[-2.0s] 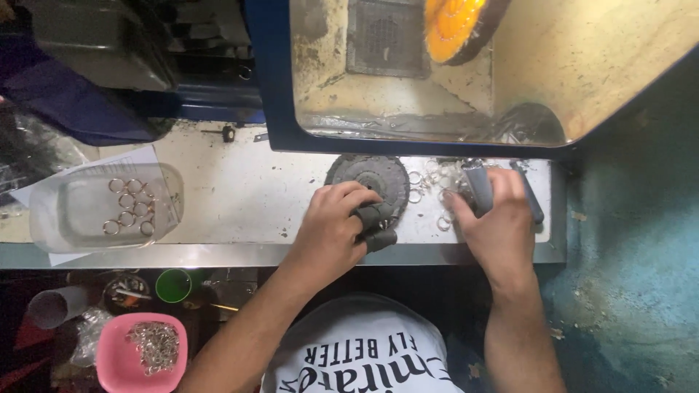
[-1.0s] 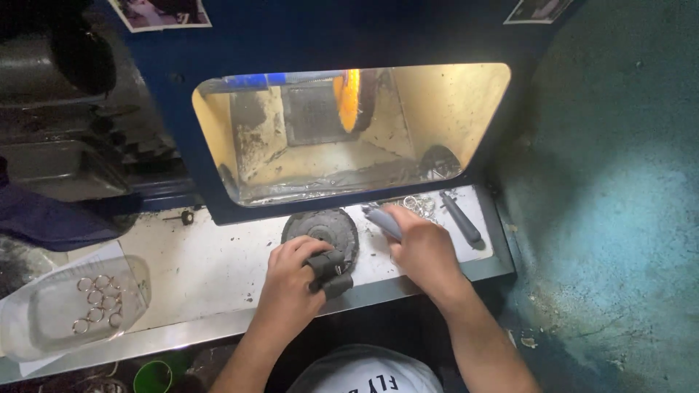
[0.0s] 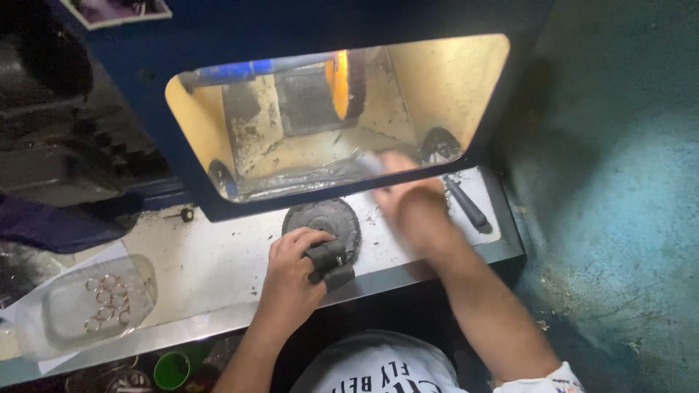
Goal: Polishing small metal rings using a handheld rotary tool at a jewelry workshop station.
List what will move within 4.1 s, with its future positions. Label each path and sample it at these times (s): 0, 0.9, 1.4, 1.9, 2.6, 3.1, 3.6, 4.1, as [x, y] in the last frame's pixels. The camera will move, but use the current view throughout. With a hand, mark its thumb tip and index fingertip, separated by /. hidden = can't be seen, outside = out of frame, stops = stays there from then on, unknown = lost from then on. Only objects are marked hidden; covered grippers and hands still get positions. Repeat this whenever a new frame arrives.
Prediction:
grey handheld rotary tool: [375, 167] [443, 142] [441, 216] [391, 212] [423, 204] [394, 211] [403, 208] [397, 209]
left hand: [325, 273]/[336, 250] [365, 249]/[397, 217] [350, 212]/[360, 202] [359, 216]/[354, 179] [332, 259]/[338, 251] [350, 251]/[349, 240] [343, 252]/[348, 243] [340, 254]/[348, 244]
right hand: [374, 182]/[373, 166] [446, 159]/[456, 160] [415, 237]/[442, 209] [402, 224]/[392, 204] [405, 209]/[428, 193] [388, 220]/[397, 199] [397, 216]/[407, 193] [390, 214]/[399, 194]

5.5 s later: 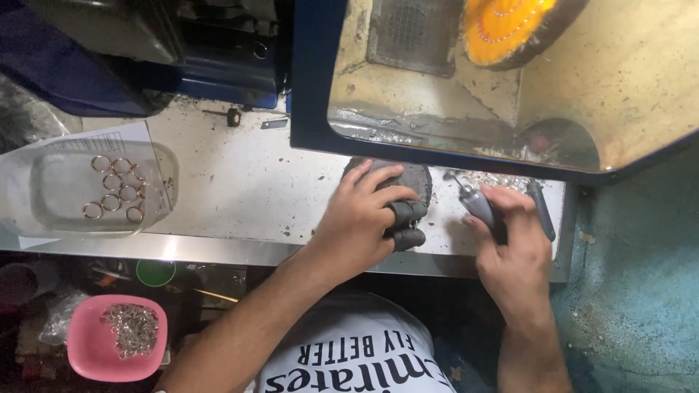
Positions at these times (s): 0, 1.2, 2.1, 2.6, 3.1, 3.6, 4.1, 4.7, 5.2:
grey handheld rotary tool: [481, 210] [456, 233] stops
right hand: [466, 215]/[489, 194] [432, 236]/[449, 214] stops

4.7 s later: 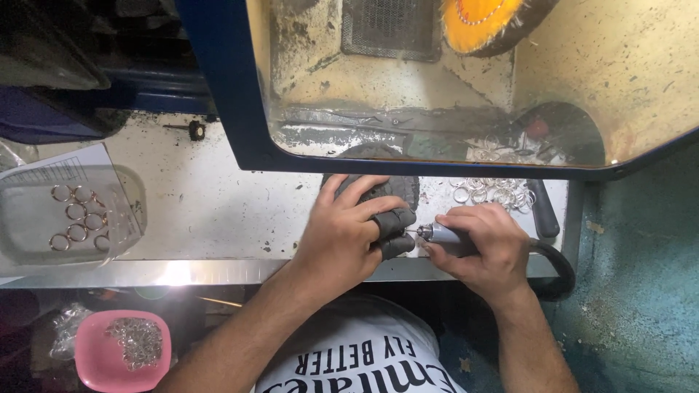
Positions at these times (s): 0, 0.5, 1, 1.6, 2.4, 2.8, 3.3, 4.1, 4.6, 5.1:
grey handheld rotary tool: [447, 235] [446, 234] [445, 234] [503, 229] [499, 230] [540, 233] [551, 245] [512, 205] [416, 221] [451, 210]
small silver ring: [404, 231] [404, 232] [403, 231] [406, 230] [283, 196] hidden hidden [297, 170] stops
left hand: [387, 236]/[400, 224] [387, 236]/[400, 225] [392, 236]/[400, 225] [406, 250]/[398, 222] [293, 207]/[268, 194] [290, 220]/[257, 170] [284, 196]/[242, 147] [324, 243]/[324, 235] [343, 261]/[338, 246] [391, 241]/[381, 235]
right hand: [423, 241]/[440, 219] [422, 241]/[439, 218] [421, 239]/[438, 217] [474, 231]/[512, 215] [476, 229]/[504, 216] [521, 228]/[547, 217] [531, 227]/[560, 226] [490, 208]/[506, 185] [396, 225]/[407, 198] [404, 231]/[443, 189]

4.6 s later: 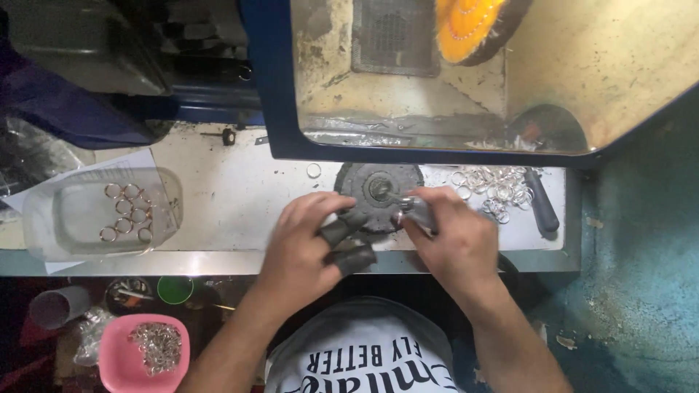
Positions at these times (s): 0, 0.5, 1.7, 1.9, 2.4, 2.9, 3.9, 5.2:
grey handheld rotary tool: [421, 215] [452, 204] [457, 207] [476, 198] [469, 182] [469, 227] [446, 227] [446, 228]
left hand: [354, 251]/[350, 237] [398, 234]/[389, 229] [388, 235]/[391, 226] [392, 234]/[392, 228] [395, 237]/[394, 229] [384, 233]/[389, 229] [390, 232]/[398, 220] [390, 233]/[398, 223]
right hand: [403, 221]/[411, 194] [409, 225]/[444, 187] [436, 209]/[460, 188] [459, 202]/[482, 185] [461, 190]/[477, 173] [441, 232]/[466, 214] [424, 232]/[436, 210] [424, 236]/[437, 214]

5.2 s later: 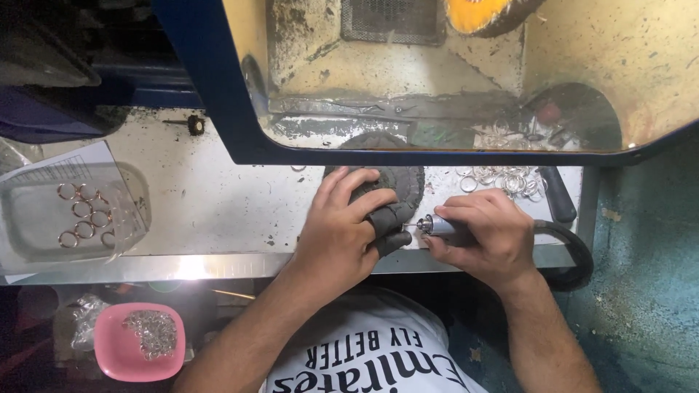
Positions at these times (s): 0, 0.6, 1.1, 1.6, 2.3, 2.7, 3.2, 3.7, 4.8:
left hand: [385, 233]/[395, 222] [384, 233]/[396, 220] [383, 233]/[396, 222] [385, 233]/[395, 222] [384, 234]/[395, 222] [405, 248]/[397, 224] [403, 248]/[382, 237] [371, 236]/[386, 228] [384, 233]/[392, 226]

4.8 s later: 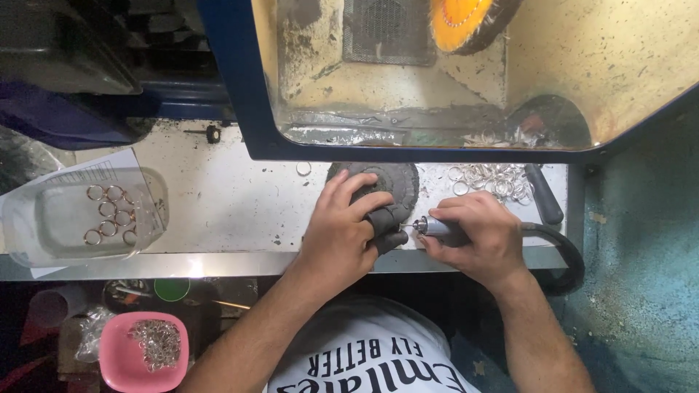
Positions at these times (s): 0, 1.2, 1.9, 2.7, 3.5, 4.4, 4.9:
grey handheld rotary tool: [443, 228] [444, 231] [482, 221] [482, 219] [451, 197] [490, 221] [490, 220]
left hand: [382, 234]/[389, 226] [382, 234]/[389, 230] [399, 247]/[381, 227] [401, 238]/[373, 227] [389, 235]/[380, 220] [376, 227]/[375, 238] [375, 235]/[357, 230]
right hand: [420, 234]/[431, 211] [421, 237]/[435, 214] [455, 221]/[486, 206] [455, 220]/[484, 206] [410, 219]/[447, 174] [467, 209]/[496, 205] [472, 208]/[494, 201]

